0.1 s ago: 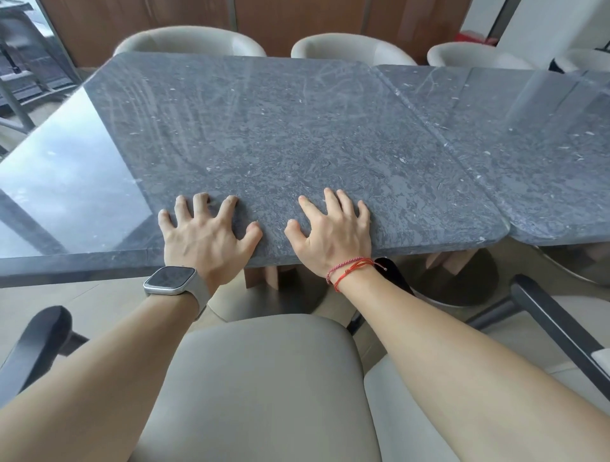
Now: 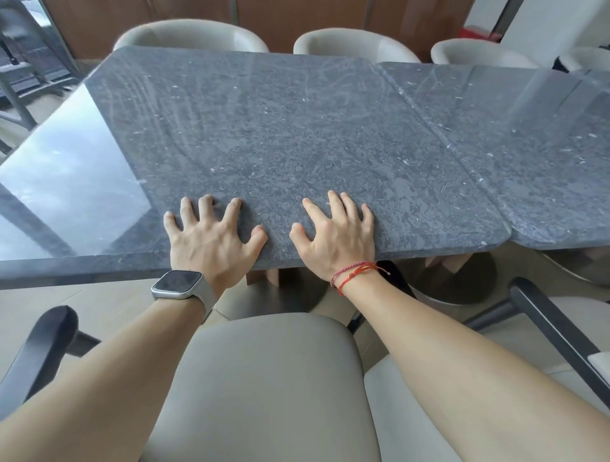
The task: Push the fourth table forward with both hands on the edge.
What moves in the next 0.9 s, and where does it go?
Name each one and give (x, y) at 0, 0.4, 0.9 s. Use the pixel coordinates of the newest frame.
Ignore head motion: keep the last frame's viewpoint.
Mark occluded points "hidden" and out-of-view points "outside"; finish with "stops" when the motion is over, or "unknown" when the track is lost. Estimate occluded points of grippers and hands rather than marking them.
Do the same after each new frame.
gray marble-top table: (265, 143) (254, 132) (254, 122)

